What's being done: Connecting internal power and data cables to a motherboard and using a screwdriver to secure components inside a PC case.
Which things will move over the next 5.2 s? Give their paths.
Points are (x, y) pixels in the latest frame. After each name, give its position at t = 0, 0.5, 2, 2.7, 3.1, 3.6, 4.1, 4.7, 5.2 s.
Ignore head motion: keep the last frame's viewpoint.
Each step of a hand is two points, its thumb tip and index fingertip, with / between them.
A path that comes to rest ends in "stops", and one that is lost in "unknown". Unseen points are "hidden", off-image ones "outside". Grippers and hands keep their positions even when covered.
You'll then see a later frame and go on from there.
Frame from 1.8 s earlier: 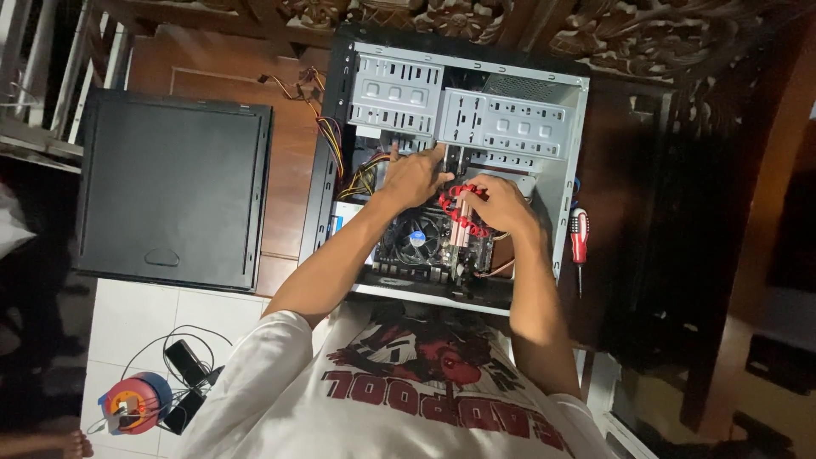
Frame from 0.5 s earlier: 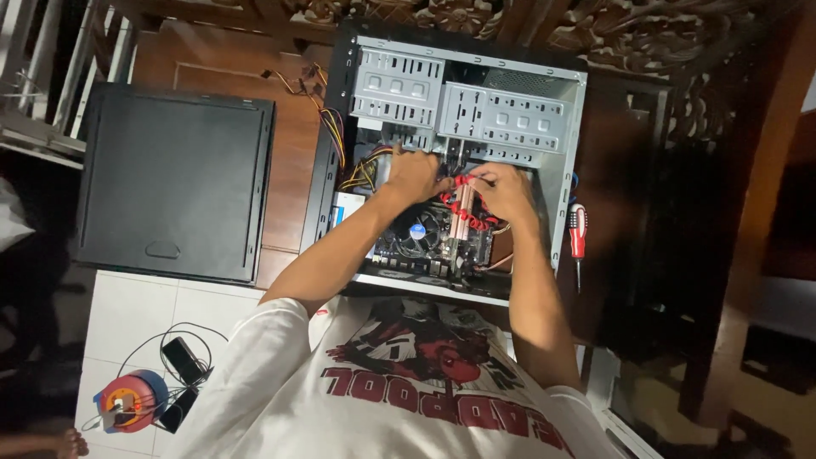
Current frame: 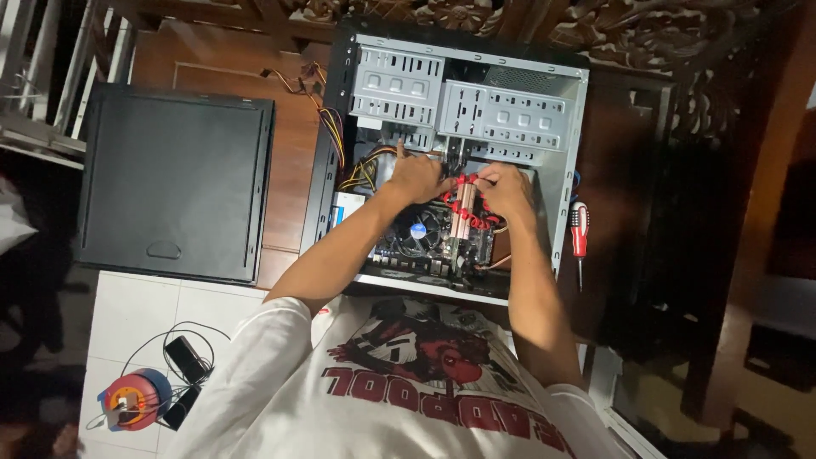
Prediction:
yellow, red and black power cable bundle: (325, 112) (325, 112) (325, 112) (325, 112) (325, 112) (325, 112) (307, 101) (281, 92) (417, 87)
left hand: (450, 183)/(431, 175) (453, 184)/(428, 182) (449, 187)/(432, 184) (437, 187)/(432, 185) (437, 194)/(434, 193) (409, 163)/(410, 150) (328, 122)/(315, 103) (214, 26)/(223, 19) (431, 101)/(441, 79)
right hand: (477, 185)/(480, 177) (479, 190)/(476, 180) (470, 186)/(468, 176) (485, 181)/(479, 174) (491, 182)/(480, 179) (499, 177)/(491, 173) (523, 150)/(517, 142) (506, 159)/(499, 152) (483, 140)/(487, 107)

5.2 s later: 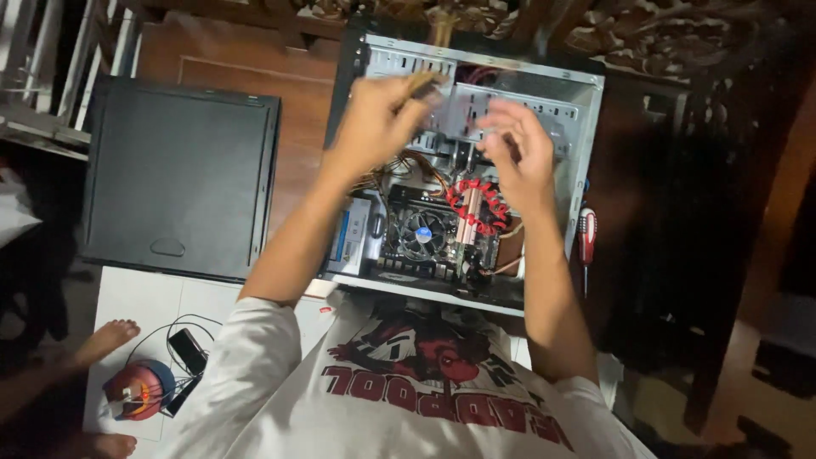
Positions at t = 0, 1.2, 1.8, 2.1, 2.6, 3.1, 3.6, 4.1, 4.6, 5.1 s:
yellow, red and black power cable bundle: (421, 84) (451, 144) (390, 129) (371, 130) (378, 127) (374, 131) (374, 131) (367, 129) (356, 121) (350, 116)
left hand: (435, 98)/(445, 77) (432, 155)/(451, 139) (372, 88)/(368, 95) (310, 63)/(326, 118) (462, 147)/(466, 120) (462, 165)/(453, 148) (449, 165)/(452, 156) (442, 154)/(448, 147) (348, 70)/(341, 64) (296, 89)/(296, 101)
right hand: (487, 138)/(492, 105) (513, 130)/(516, 121) (517, 126)/(527, 108) (523, 126)/(530, 110) (469, 138)/(479, 128) (456, 154)/(461, 138) (460, 153)/(457, 144) (496, 135)/(482, 140) (492, 139)/(484, 140) (628, 154)/(626, 153)

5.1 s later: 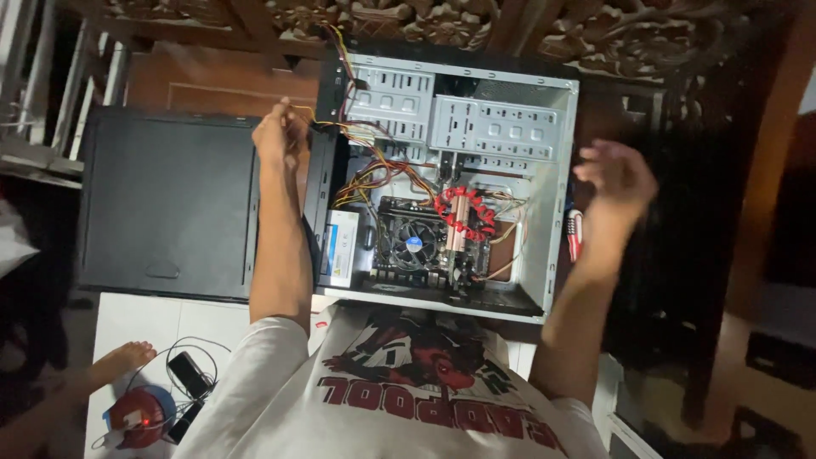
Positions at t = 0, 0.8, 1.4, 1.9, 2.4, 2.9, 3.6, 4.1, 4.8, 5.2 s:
red and white screwdriver: (574, 238) (610, 222) (505, 90) (494, 101) (498, 100) (484, 97) (486, 98) (477, 104) (477, 97) (482, 93)
left hand: (284, 103)/(285, 115) (227, 86)/(238, 80) (442, 134)/(457, 126) (452, 142)/(453, 140) (455, 140)/(454, 141) (454, 138)/(454, 139) (461, 136)/(460, 134) (463, 143)/(468, 131) (465, 142)/(456, 134) (403, 90)/(410, 81)
right hand: (611, 153)/(609, 151) (601, 228)/(616, 225) (491, 100)/(507, 73) (480, 108)/(493, 93) (483, 106)/(496, 91) (466, 110)/(487, 92) (472, 113)/(487, 66) (456, 111)/(469, 66) (480, 105)/(476, 66) (479, 95)/(485, 45)

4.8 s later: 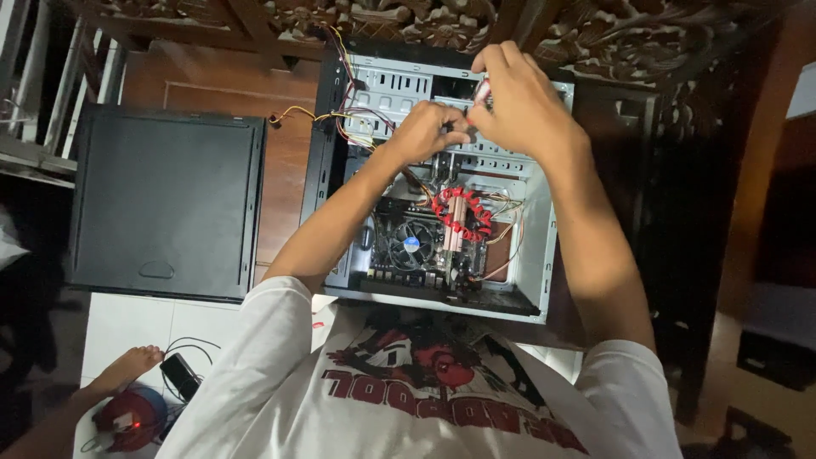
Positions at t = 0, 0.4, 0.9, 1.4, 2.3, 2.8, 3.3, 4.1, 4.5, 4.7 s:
red and white screwdriver: (481, 97) (487, 93) (493, 97) (482, 93) (498, 89) (498, 96) (503, 100) (511, 88) (472, 105) (469, 106)
left hand: (467, 144)/(458, 136) (407, 90)/(414, 82) (360, 73)/(369, 69) (358, 73)/(369, 69) (362, 74)/(371, 70) (364, 75)/(373, 69) (366, 75)/(374, 69) (384, 91)/(391, 83) stops
right hand: (483, 107)/(480, 68) (483, 96)/(490, 47) (470, 99)/(504, 64) (471, 107)/(503, 63) (479, 123)/(485, 88) (471, 131)/(485, 94) (466, 130)/(485, 117) (504, 129)/(507, 111) (466, 142)/(479, 117) (468, 141)/(479, 123)

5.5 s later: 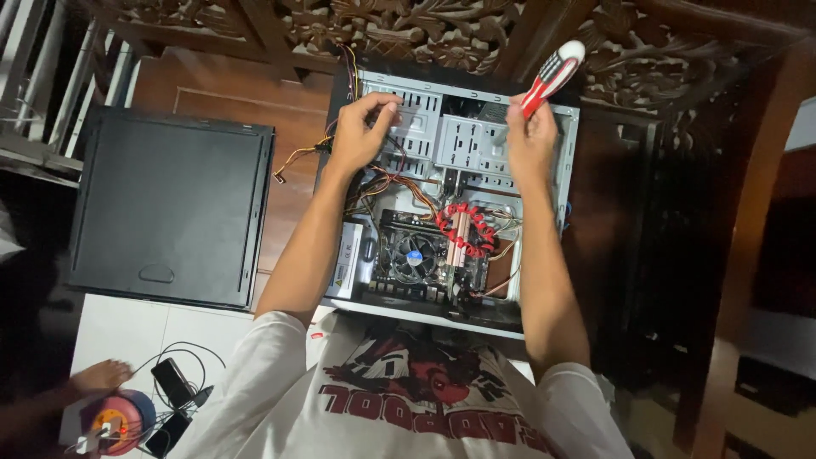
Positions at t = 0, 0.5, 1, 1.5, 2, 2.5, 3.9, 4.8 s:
red and white screwdriver: (544, 85) (517, 89) (515, 91) (517, 90) (515, 89) (485, 91) (498, 88) (496, 82)
right hand: (512, 106)/(510, 99) (487, 105)/(492, 98) (487, 103)/(491, 98) (487, 103)/(494, 99) (488, 103)/(492, 100) (471, 112)/(477, 103) (476, 109)/(481, 102) (479, 111)/(481, 106)

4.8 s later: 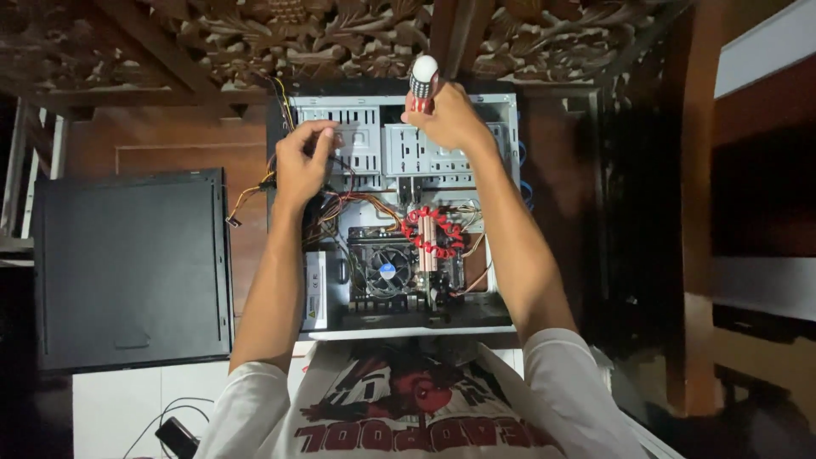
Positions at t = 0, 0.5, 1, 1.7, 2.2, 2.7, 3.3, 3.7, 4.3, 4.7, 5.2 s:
red and white screwdriver: (422, 88) (416, 96) (420, 94) (426, 89) (420, 100) (416, 98) (415, 97) (417, 97) (421, 95) (430, 95) (466, 95)
left hand: (329, 134)/(336, 127) (358, 131)/(363, 124) (410, 129)/(411, 130) (405, 136)/(408, 126) (406, 136)/(405, 130) (404, 140)/(403, 134) (403, 139)/(406, 131) (403, 137)/(405, 130) (402, 138)/(404, 133) (405, 137)/(402, 132) (411, 133)/(403, 127)
right hand: (412, 119)/(413, 113) (414, 127)/(417, 105) (421, 116)/(417, 99) (409, 102)/(424, 65) (405, 93)/(423, 77) (427, 108)/(414, 83) (423, 95)/(416, 80) (426, 102)/(415, 79) (425, 103)/(417, 78) (436, 95)/(432, 72) (473, 96)/(471, 74)

